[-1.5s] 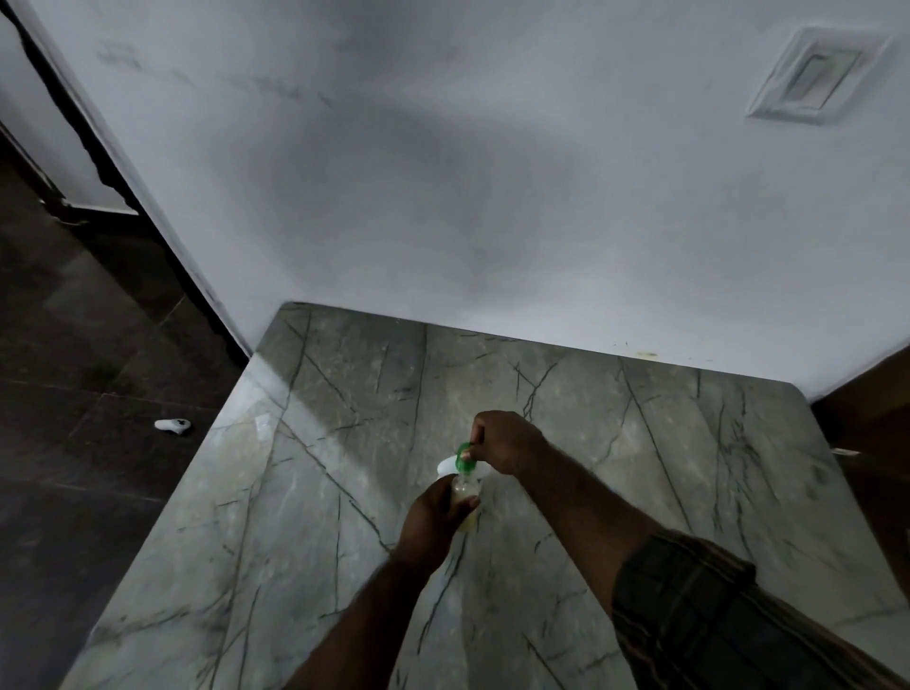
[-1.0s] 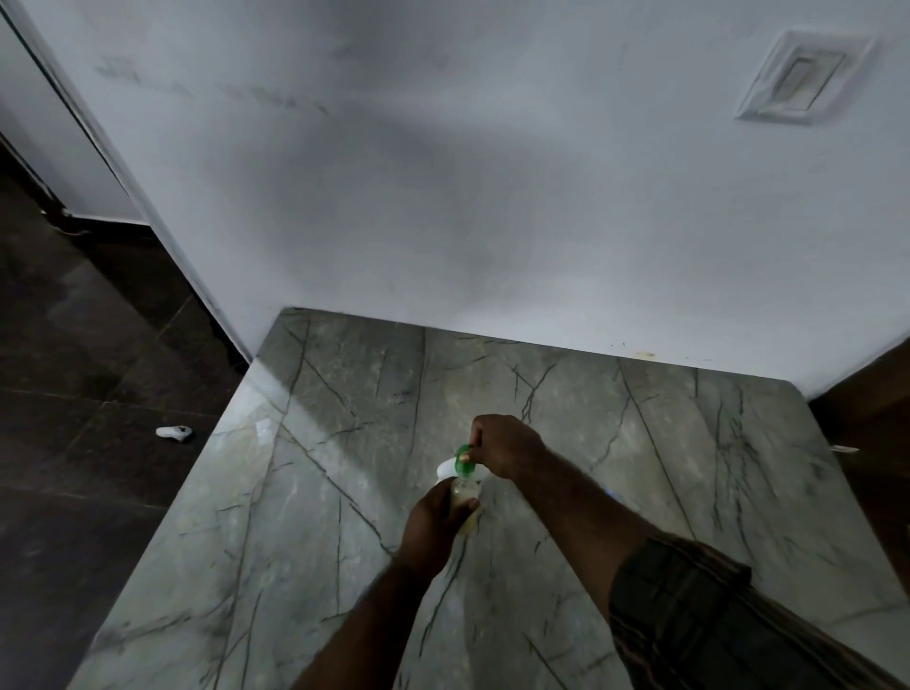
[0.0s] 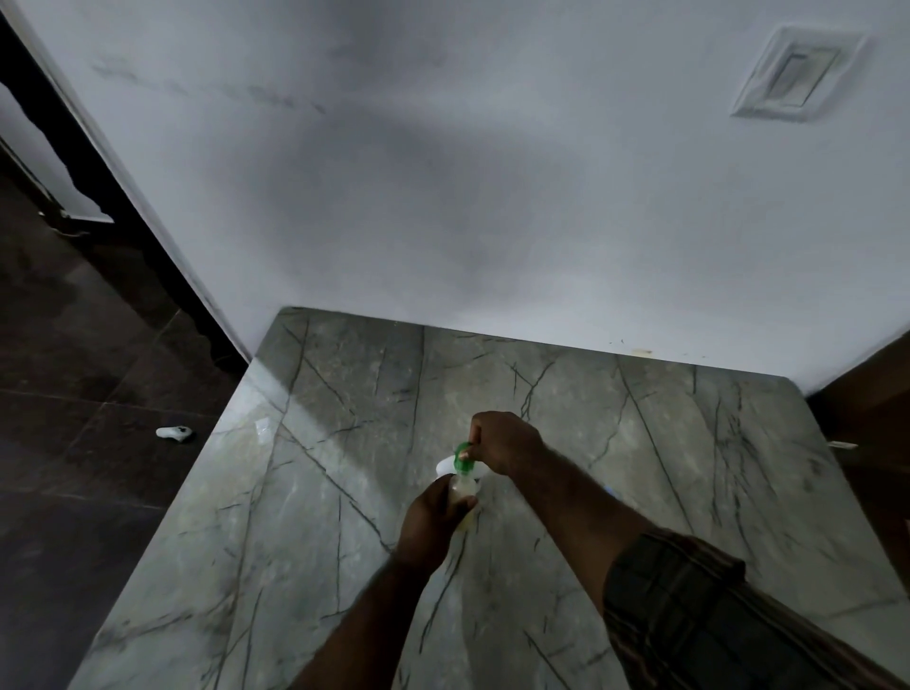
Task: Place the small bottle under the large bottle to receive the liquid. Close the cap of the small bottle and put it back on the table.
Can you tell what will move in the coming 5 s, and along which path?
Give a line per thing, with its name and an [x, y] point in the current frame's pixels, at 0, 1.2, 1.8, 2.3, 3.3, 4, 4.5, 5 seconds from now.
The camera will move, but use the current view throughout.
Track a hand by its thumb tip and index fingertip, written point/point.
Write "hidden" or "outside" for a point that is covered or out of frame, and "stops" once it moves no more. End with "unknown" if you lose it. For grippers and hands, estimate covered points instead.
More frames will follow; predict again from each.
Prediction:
right hand: [459, 455]/[473, 442] [458, 454]/[474, 442] [457, 453]/[473, 441] [459, 454]/[476, 443] [461, 453]/[477, 442] [459, 447]/[479, 439] [590, 538]/[599, 548] [567, 521]/[579, 535]

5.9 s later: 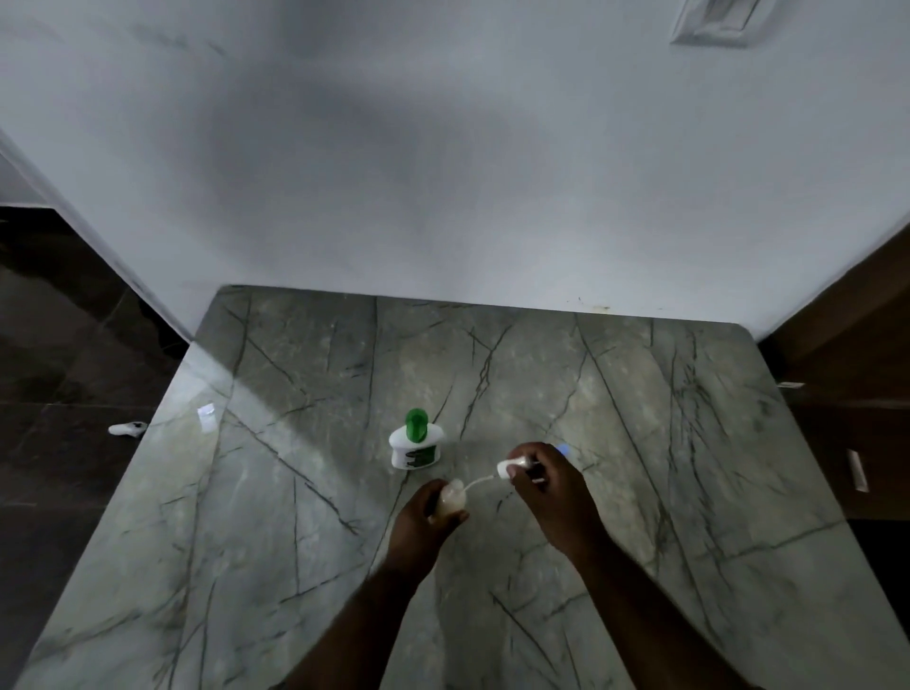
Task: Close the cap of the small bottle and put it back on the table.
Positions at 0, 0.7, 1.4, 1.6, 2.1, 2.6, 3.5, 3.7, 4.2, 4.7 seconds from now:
small bottle of yellow liquid: [451, 499] [452, 501] [455, 507] [453, 500] [457, 492] [458, 494] [459, 489] [463, 494] [490, 454] [488, 443]
white spray cap with tube: [512, 467] [484, 469] [469, 473] [460, 474] [465, 460] [470, 459] [468, 459] [474, 464] [497, 436] [496, 429]
left hand: [471, 515]/[454, 489] [474, 515]/[458, 486] [472, 516]/[463, 489] [470, 505]/[461, 483] [473, 498]/[467, 474] [473, 499]/[470, 474] [475, 500]/[470, 476] [476, 505]/[472, 477] [461, 518]/[439, 480] [417, 529]/[417, 508]
right hand: [511, 470]/[513, 466] [477, 468]/[484, 467] [446, 488]/[467, 466] [460, 486]/[442, 457] [458, 476]/[470, 435] [446, 472]/[464, 442] [461, 469]/[468, 450] [467, 471]/[476, 459] [476, 457]/[496, 432] [477, 449]/[496, 423]

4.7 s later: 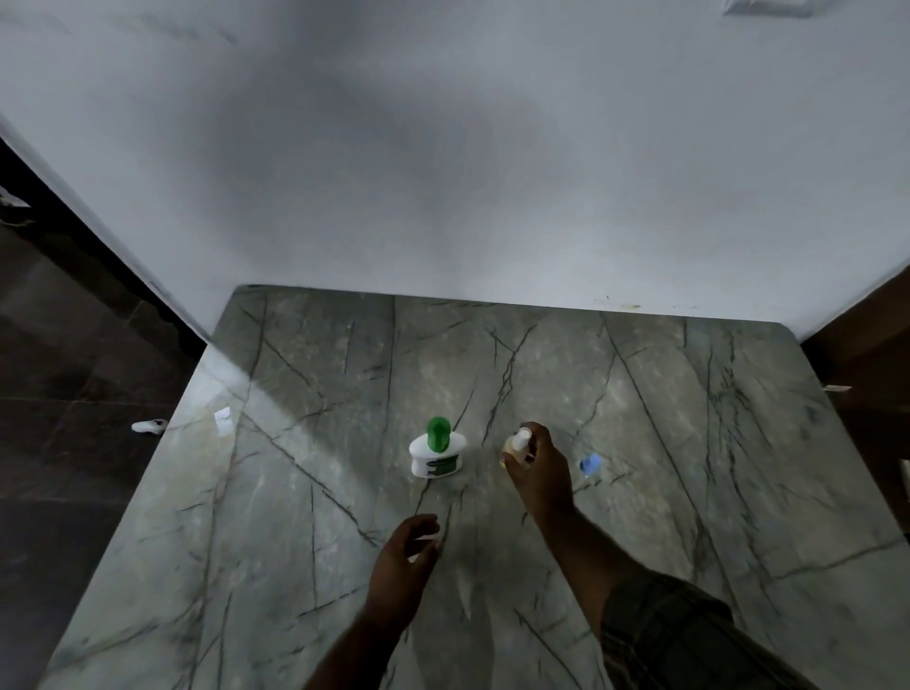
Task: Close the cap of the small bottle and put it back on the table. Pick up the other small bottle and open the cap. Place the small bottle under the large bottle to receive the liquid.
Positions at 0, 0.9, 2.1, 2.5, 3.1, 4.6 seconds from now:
small clear bottle: [584, 477] [590, 481] [498, 512] [494, 526] [505, 530] [455, 522]
blue spray cap with tube: [590, 464] [589, 466] [507, 487] [504, 503] [518, 504] [515, 484]
left hand: [439, 543]/[439, 520] [478, 545]/[472, 525] [503, 530]/[511, 511] [508, 547]/[509, 532] [521, 552]/[523, 531] [475, 544]/[468, 530]
right hand: [501, 458]/[521, 431] [565, 486]/[598, 453] [489, 490]/[504, 485] [483, 508]/[499, 489] [512, 504]/[514, 500] [520, 490]/[523, 484]

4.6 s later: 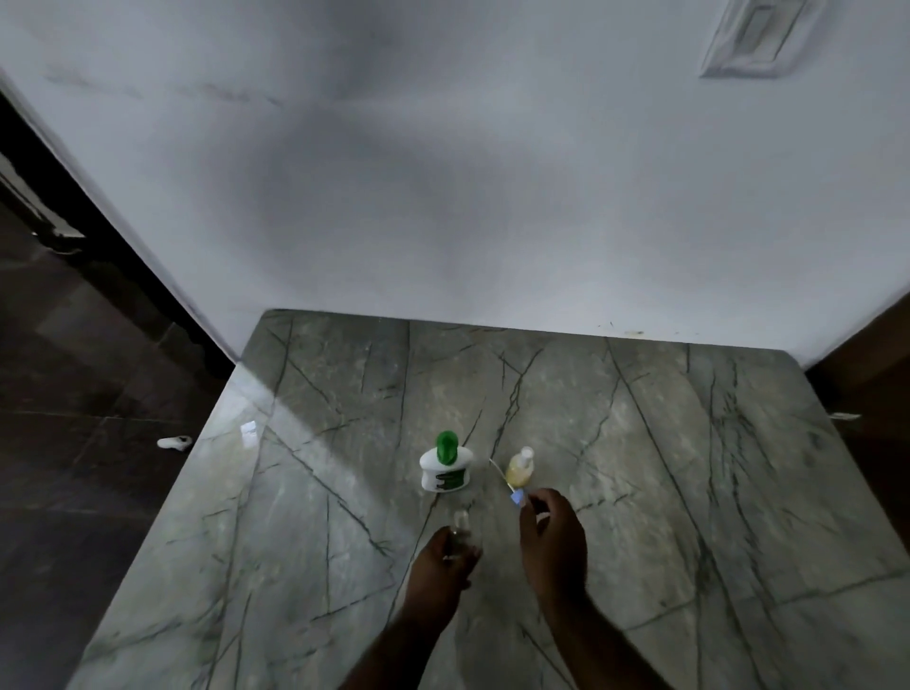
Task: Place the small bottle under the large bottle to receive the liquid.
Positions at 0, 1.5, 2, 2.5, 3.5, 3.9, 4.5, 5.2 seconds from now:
small clear bottle: [461, 532] [446, 486] stops
left hand: [480, 553]/[473, 540] [457, 494]/[457, 487] stops
right hand: [522, 503]/[525, 496] [442, 451]/[443, 436] stops

